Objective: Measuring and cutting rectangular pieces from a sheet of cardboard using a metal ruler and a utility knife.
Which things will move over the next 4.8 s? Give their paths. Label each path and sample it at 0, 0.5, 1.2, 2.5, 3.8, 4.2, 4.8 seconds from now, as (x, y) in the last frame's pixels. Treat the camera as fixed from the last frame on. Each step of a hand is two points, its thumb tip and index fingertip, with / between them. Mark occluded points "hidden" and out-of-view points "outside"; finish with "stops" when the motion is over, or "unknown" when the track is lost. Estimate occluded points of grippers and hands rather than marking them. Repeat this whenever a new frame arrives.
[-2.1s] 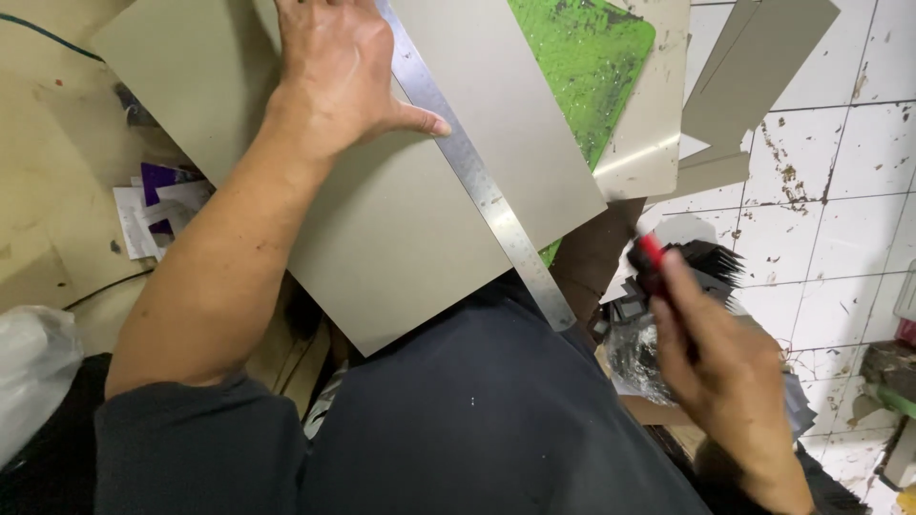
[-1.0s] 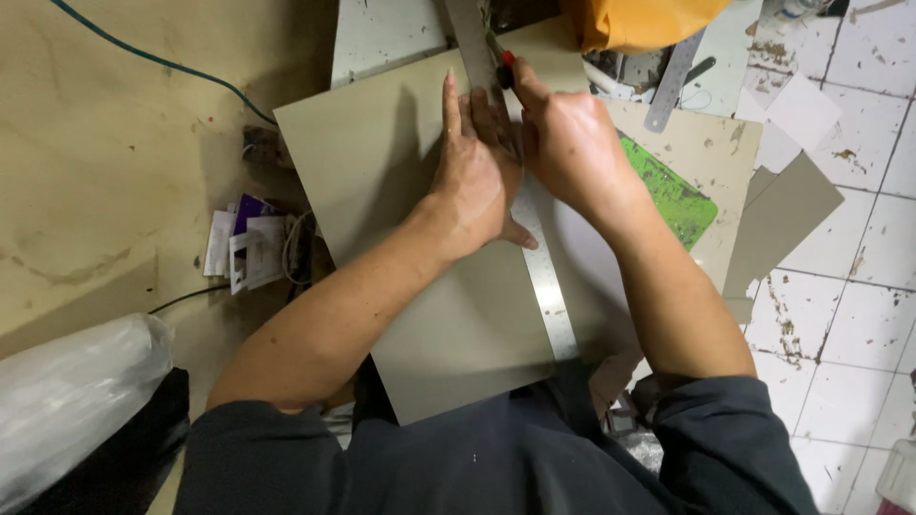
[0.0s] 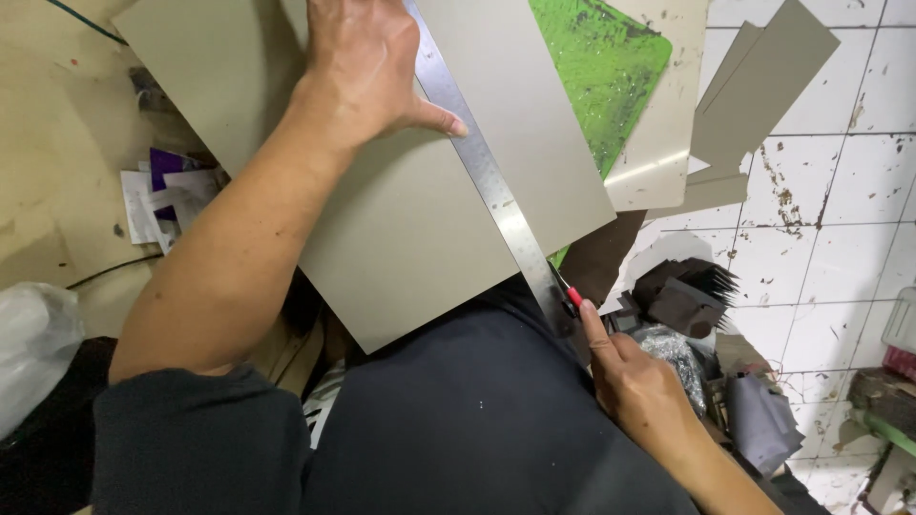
red utility knife: (574, 299) (476, 3) outside (586, 284) (445, 44) (566, 279) (543, 87)
long metal ruler: (472, 150) (445, 83) (440, 88) (470, 142) (451, 93) (473, 145) (452, 93)
left hand: (466, 137)/(381, 65) (474, 138)/outside (465, 135)/outside (467, 130)/outside (467, 131)/outside (462, 128)/(386, 47) (474, 133)/outside
right hand: (607, 362)/(587, 309) (515, 65)/outside outside (643, 360)/(604, 291) (492, 106)/(450, 34) (601, 353)/(583, 287) (566, 150)/(544, 75)

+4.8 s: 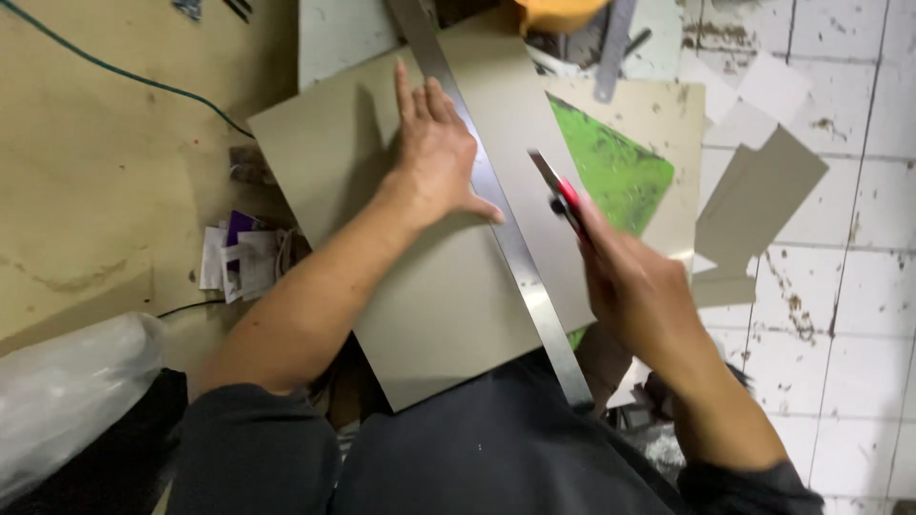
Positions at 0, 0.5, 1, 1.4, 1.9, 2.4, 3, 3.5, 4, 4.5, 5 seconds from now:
red utility knife: (570, 200) (443, 45) (468, 106) (554, 296) (591, 364) (478, 79) (439, 43) (547, 277) (586, 365) (473, 76) (437, 42)
long metal ruler: (491, 193) (487, 185) (492, 194) (497, 214) (496, 217) (485, 181) (488, 187) (497, 214) (498, 219) (484, 179) (483, 182)
left hand: (506, 225)/(450, 108) (501, 222)/(468, 94) (502, 227)/(450, 96) (500, 223)/(432, 110) (500, 217)/(429, 108) (497, 223)/(440, 101) (498, 222)/(465, 92) (503, 222)/(432, 115) (502, 218)/(429, 103) (494, 221)/(438, 98) (499, 219)/(478, 83)
right hand: (586, 248)/(571, 193) (471, 90)/(444, 33) (514, 154)/(474, 101) (608, 374)/(564, 296) (645, 444)/(607, 368) (500, 124)/(477, 71) (469, 80)/(453, 54) (589, 347)/(553, 276) (627, 439)/(602, 369) (501, 123)/(475, 71) (454, 82)/(450, 49)

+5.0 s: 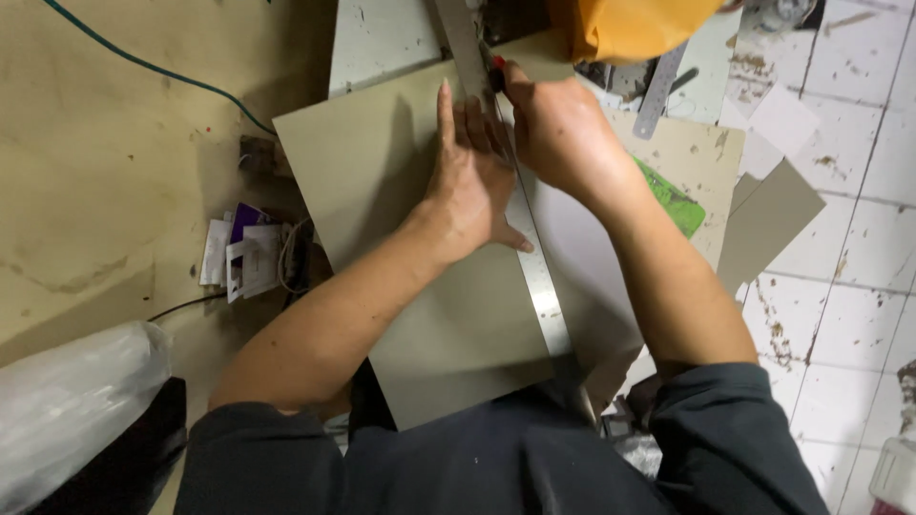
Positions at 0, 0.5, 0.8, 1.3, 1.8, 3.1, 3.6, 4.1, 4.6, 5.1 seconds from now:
red utility knife: (497, 70) (561, 264) (587, 363) (600, 406) (632, 249) (804, 495) (783, 429) (592, 404) (655, 359) (631, 218)
long metal ruler: (518, 212) (522, 229) (522, 236) (522, 235) (521, 210) (534, 219) (530, 215) (522, 194) (600, 219) (606, 233)
large grey cardboard sheet: (418, 243) (418, 243) (418, 243) (418, 243) (418, 243) (418, 243) (419, 253) (433, 250) (439, 237) (442, 248)
narrow grey cardboard strip: hidden hidden hidden hidden (557, 172) (725, 378) (707, 325) stops
left hand: (534, 255)/(530, 114) (534, 253)/(487, 117) (533, 253)/(487, 113) (537, 257)/(483, 119) (537, 255)/(492, 125) (570, 269)/(533, 136) (510, 222)/(480, 119) (443, 162)/(395, 91) (351, 138)/(296, 113) (309, 161)/(302, 187)
right hand: (509, 115)/(509, 79) (598, 333)/(569, 264) (631, 447)/(604, 366) (634, 490)/(617, 417) (614, 283)/(635, 278) (787, 471)/(798, 482) (769, 431)/(773, 435) (570, 421)/(596, 408) (643, 374)/(657, 369) (629, 245)/(654, 218)

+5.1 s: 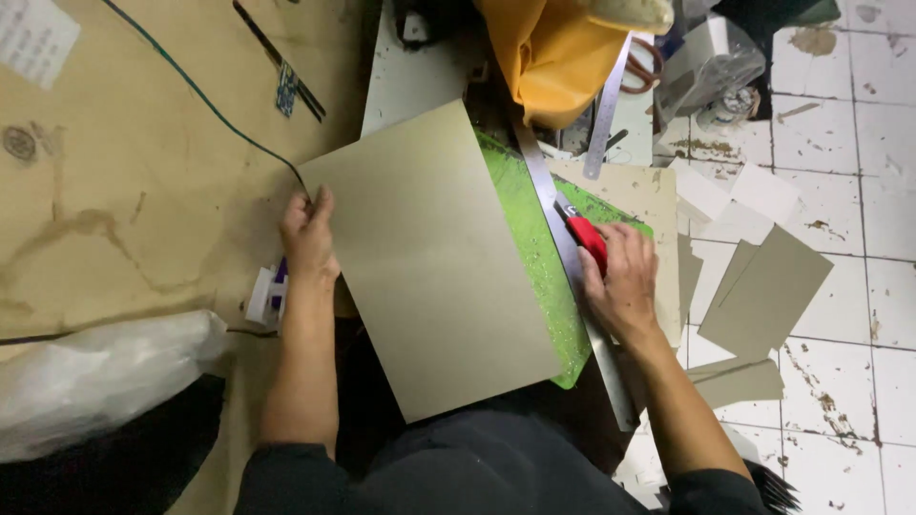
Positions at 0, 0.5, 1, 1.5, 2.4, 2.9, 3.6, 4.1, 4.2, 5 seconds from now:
red utility knife: (584, 236) (600, 251) stops
long metal ruler: (567, 250) (564, 231) stops
large grey cardboard sheet: (432, 265) (442, 267) (459, 254) (439, 244) (447, 259) (444, 265) stops
left hand: (331, 187)/(326, 206) (330, 201)/(293, 171) (373, 244)/(344, 215) (359, 226)/(331, 204) (364, 236)/(338, 212) (404, 267)/(423, 236) (411, 270)/(449, 242) (420, 269)/(454, 243) (421, 269)/(455, 245) (421, 278)/(457, 255)
right hand: (581, 252)/(596, 229) (539, 224)/(567, 159) (548, 226)/(568, 180) (561, 344)/(564, 319) (555, 310)/(549, 292) (537, 269)/(512, 246) (532, 271)/(508, 244) (532, 271)/(505, 245) (532, 271)/(505, 248) (523, 279)/(496, 263)

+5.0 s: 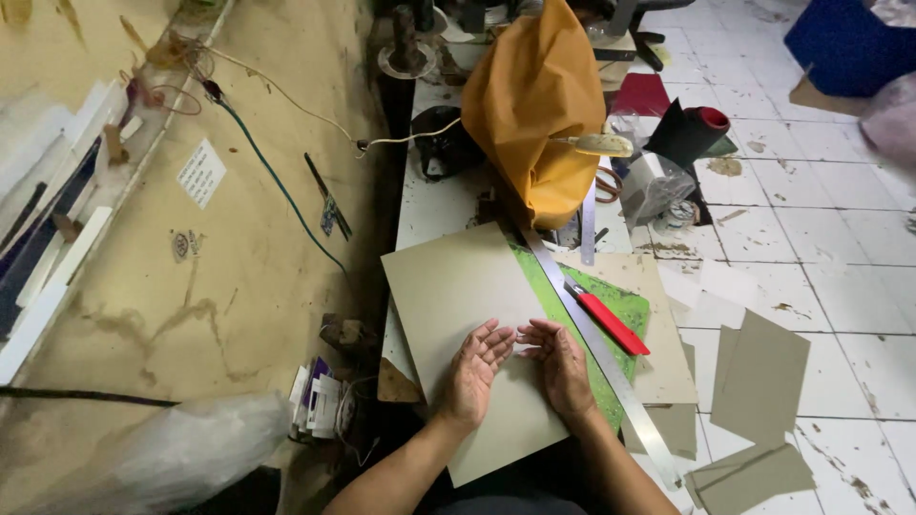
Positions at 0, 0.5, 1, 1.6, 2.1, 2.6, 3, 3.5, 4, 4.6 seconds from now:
large grey cardboard sheet: (477, 343) (477, 343) (477, 343) (477, 343) (477, 343) (477, 343) (483, 338) (486, 346) (478, 357) (456, 355)
left hand: (473, 339)/(496, 322) (478, 336)/(499, 320) (479, 331)/(499, 317) (489, 333)/(507, 313) (628, 475)/(668, 469) (515, 373)/(489, 308) (443, 349)/(411, 336) (431, 347)/(405, 335) (426, 345)/(401, 340) (401, 353)/(396, 348)

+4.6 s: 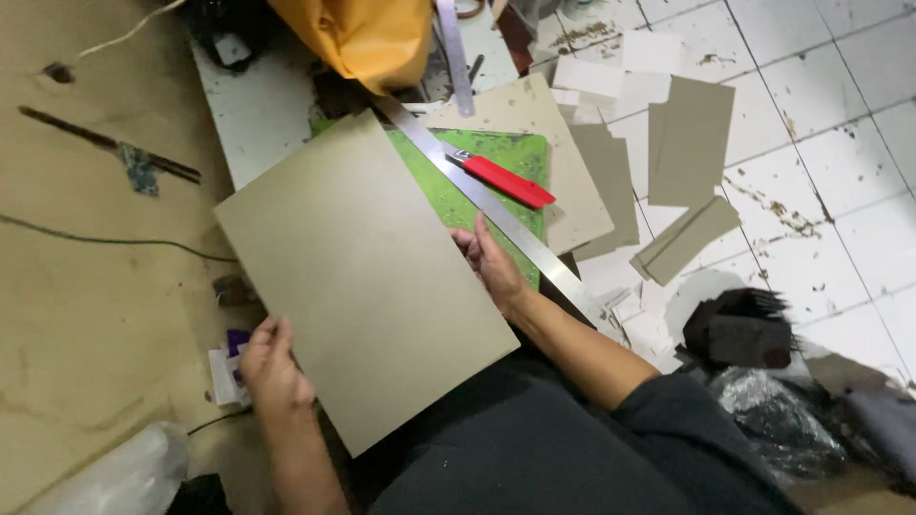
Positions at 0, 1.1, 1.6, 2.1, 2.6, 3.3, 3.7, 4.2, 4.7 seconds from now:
large grey cardboard sheet: (365, 279) (348, 248) (360, 220) (376, 185) stops
rectangular grey cardboard piece: hidden (760, 213) (785, 150) (720, 134) stops
uncut grey cardboard sheet: (605, 186) (605, 186) (605, 186) (605, 186) (605, 186) (605, 186) (591, 176) (608, 172) (600, 168)
left hand: (288, 320)/(280, 316) (316, 287)/(311, 286) unknown
right hand: (472, 217)/(427, 235) (785, 253)/(800, 245) (799, 180)/(810, 179) (649, 248)/(648, 251) (642, 245)/(642, 249) (615, 208)/(632, 208) (616, 212)/(621, 216) (633, 201)/(651, 202) (631, 208)/(640, 216)

